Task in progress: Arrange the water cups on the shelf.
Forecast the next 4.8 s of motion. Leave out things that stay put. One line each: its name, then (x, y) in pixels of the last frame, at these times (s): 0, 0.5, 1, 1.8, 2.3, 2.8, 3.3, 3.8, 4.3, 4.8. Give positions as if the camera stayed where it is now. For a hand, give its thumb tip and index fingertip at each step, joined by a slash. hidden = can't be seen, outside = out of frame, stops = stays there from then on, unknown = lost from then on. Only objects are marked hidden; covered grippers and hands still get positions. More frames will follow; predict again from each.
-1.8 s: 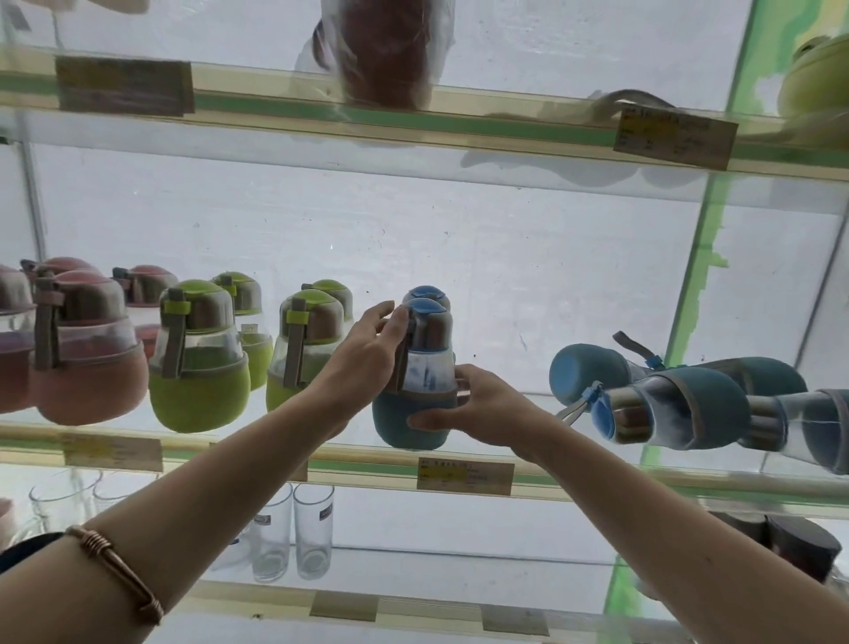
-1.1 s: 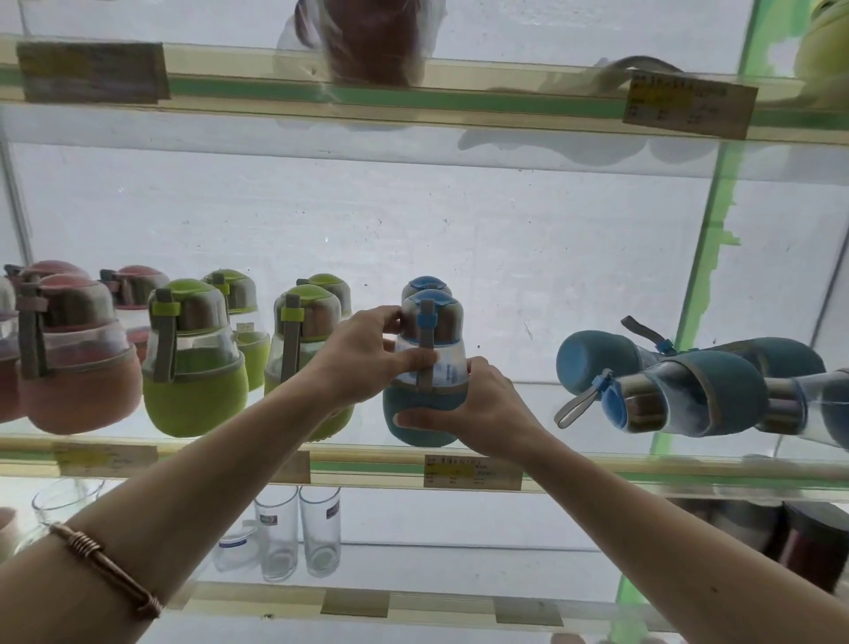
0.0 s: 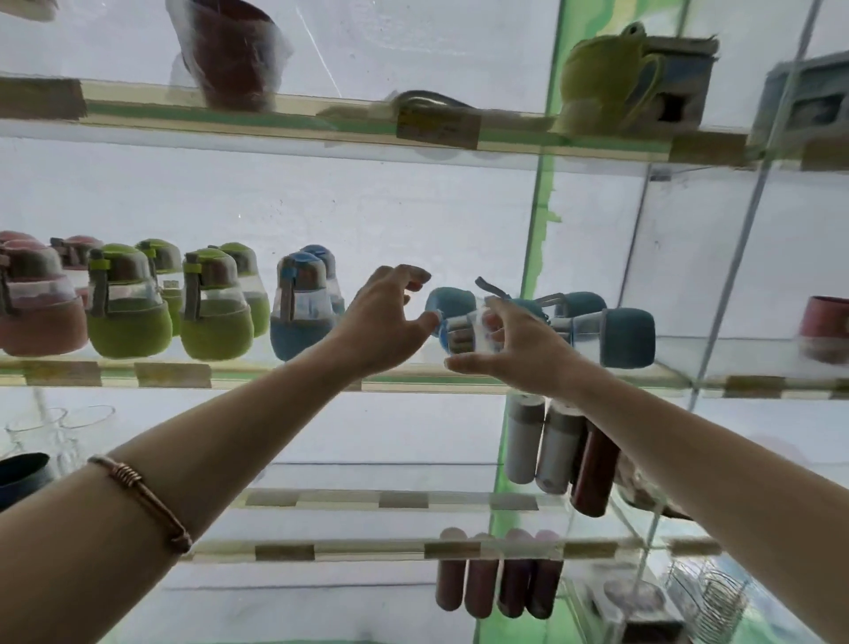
blue-sleeved glass bottle with steel lid: (486, 329) (495, 324) (498, 331) (492, 338) (467, 308) (433, 300) (421, 318) stops
left hand: (440, 305)/(430, 266) (472, 328)/(461, 284) (476, 350)/(460, 302) (471, 352)/(452, 315) (446, 299)/(422, 276) (433, 276)/(428, 253) (441, 297)/(428, 254) (432, 293)/(419, 262) (411, 269)/(436, 259) (430, 262)/(440, 264)
right hand: (443, 362)/(477, 294) (481, 348)/(504, 285) (502, 350)/(509, 289) (504, 365)/(509, 308) (461, 340)/(488, 276) (424, 329)/(445, 289) (399, 340)/(438, 317) (407, 347)/(427, 325) (430, 353)/(442, 318) (422, 349)/(430, 320)

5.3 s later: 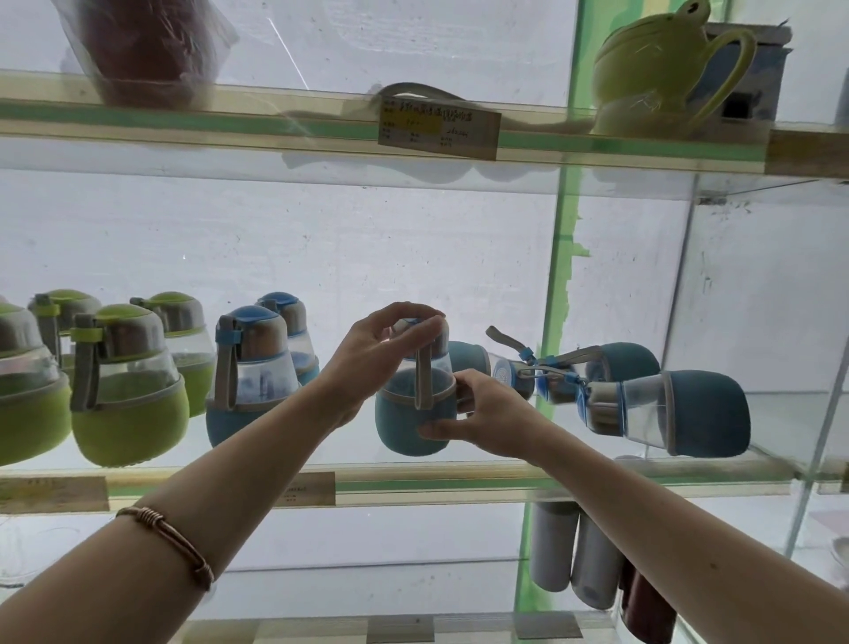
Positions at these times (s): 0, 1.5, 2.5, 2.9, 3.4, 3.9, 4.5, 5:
blue-sleeved glass bottle with steel lid: (415, 389) (376, 363) (376, 353) stops
blue-sleeved glass bottle with steel lid: (488, 368) (488, 368) (497, 378) (490, 373) (482, 353) (456, 377) (408, 394) (411, 386)
left hand: (446, 325)/(449, 321) (389, 337)/(385, 289) (485, 405)/(487, 337) (488, 403)/(479, 341) (499, 387)/(467, 313) (488, 411)/(433, 337) (384, 325)/(361, 287) (446, 339)/(420, 301)
right hand: (416, 432)/(435, 390) (378, 378)/(407, 347) (516, 403)/(531, 349) (497, 400)/(509, 341) (490, 334)/(508, 307) (449, 342)/(466, 316) (390, 366)/(412, 316) (396, 397)/(422, 369)

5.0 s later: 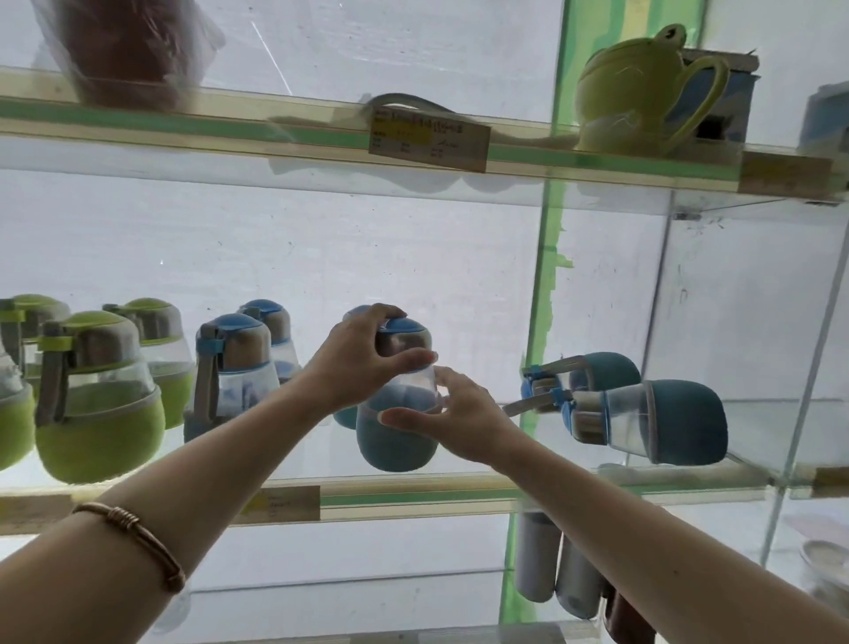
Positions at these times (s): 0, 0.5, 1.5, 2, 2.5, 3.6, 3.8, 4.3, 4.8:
blue-sleeved glass bottle with steel lid: (398, 396) (384, 396) (363, 397) stops
blue-sleeved glass bottle with steel lid: (647, 420) (647, 420) (647, 420) (647, 420) (647, 420) (638, 419) (637, 417) (590, 397) (495, 383)
left hand: (433, 349)/(407, 310) (369, 319)/(398, 318) (375, 372)/(350, 306) (407, 363)/(405, 323) (649, 428)/(624, 375) (601, 444)/(588, 392) (604, 446)/(590, 393) (566, 392)/(549, 342) (506, 351)/(491, 317)
right hand: (383, 407)/(408, 379) (358, 446)/(387, 388) (332, 448)/(354, 400) (420, 433)/(452, 353) (679, 469)/(664, 379) (633, 442)/(639, 390) (646, 458)/(634, 390) (578, 440)/(598, 382) (485, 432)/(506, 371)

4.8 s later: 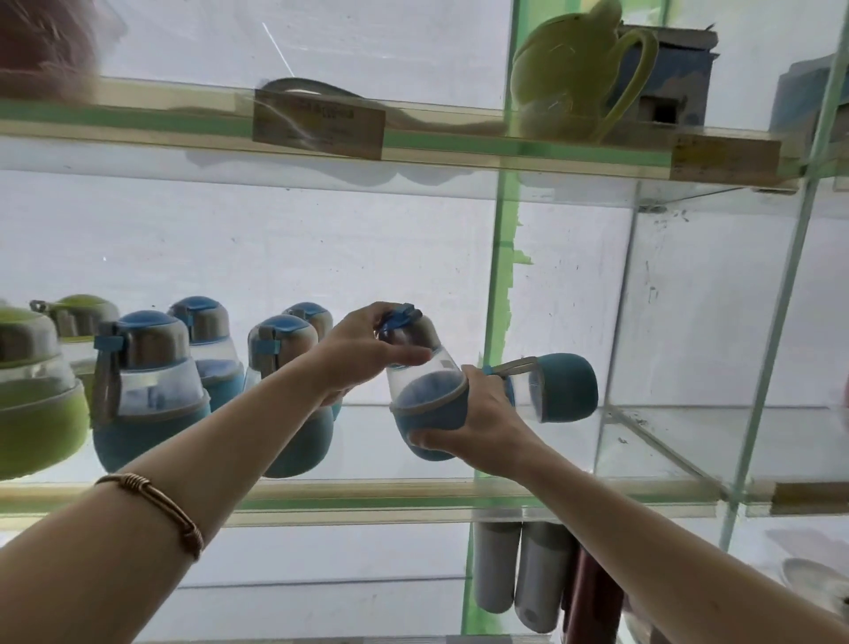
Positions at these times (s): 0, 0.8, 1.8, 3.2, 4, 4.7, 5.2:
blue-sleeved glass bottle with steel lid: (426, 385) (420, 391) (415, 384) (416, 349) stops
blue-sleeved glass bottle with steel lid: (535, 388) (535, 388) (535, 388) (535, 388) (535, 388) (536, 386) (437, 395)
left hand: (433, 351)/(423, 316) (444, 339)/(424, 312) (427, 368)/(419, 298) (498, 366)/(504, 324) (511, 422)/(497, 375) (520, 367)/(502, 307) (453, 361)/(413, 305)
right hand: (412, 436)/(446, 372) (414, 431)/(442, 400) (410, 417)/(439, 362) (522, 398)/(541, 327) (559, 420)/(554, 360) (536, 438)/(537, 399) (432, 443)/(428, 405)

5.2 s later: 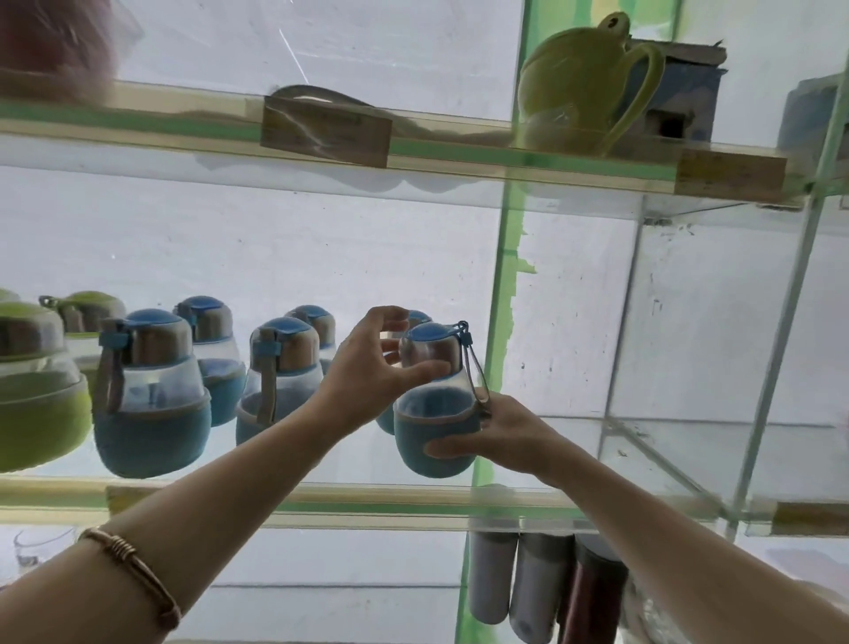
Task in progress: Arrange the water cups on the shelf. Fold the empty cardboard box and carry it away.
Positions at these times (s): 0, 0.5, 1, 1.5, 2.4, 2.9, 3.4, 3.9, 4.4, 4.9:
blue-sleeved glass bottle with steel lid: (435, 401) (414, 405) (416, 413) (408, 410) (408, 400) (410, 399) (407, 390) (407, 390) (407, 390) hidden
left hand: (452, 368)/(414, 311) (432, 379)/(404, 325) (461, 372)/(397, 321) (415, 365)/(403, 338) (421, 385)/(404, 339) (425, 393)/(395, 339) (446, 415)/(418, 374) outside unknown
right hand: (428, 449)/(426, 411) (391, 453)/(397, 417) (392, 461)/(437, 411) (387, 459)/(416, 423) (356, 452)/(404, 399) (385, 454)/(409, 420) (484, 451)/(516, 380) outside unknown

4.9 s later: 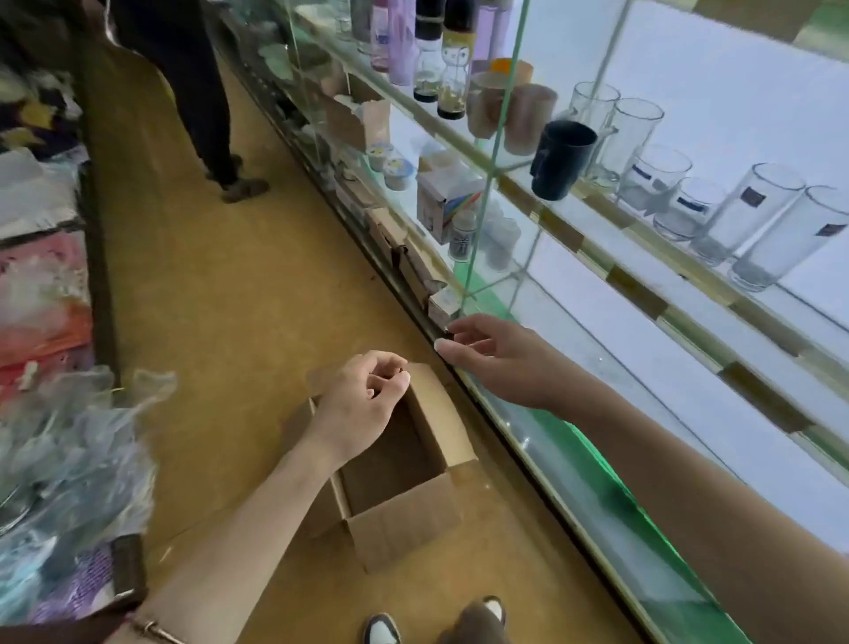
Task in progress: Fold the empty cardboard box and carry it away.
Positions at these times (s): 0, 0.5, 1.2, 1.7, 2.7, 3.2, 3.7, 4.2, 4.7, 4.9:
empty brown cardboard box: (385, 458) (385, 458) (385, 458) (385, 458) (374, 433) (379, 444) stops
left hand: (404, 369)/(409, 366) (336, 316)/(339, 317) (333, 354)/(335, 357) (327, 374)/(318, 376) (318, 387)/(317, 384) (346, 435)/(339, 419) (350, 445)/(346, 431) (359, 463)/(341, 445) (361, 510)/(334, 513) (358, 511)/(333, 529)
right hand: (433, 335)/(441, 323) (375, 265)/(382, 270) (352, 340)/(364, 340) (357, 352)/(367, 349) (385, 359)/(380, 357) (400, 412)/(393, 396) (382, 431)/(381, 410) (385, 443)/(387, 424) (427, 476)/(441, 458) (423, 476)/(439, 465)

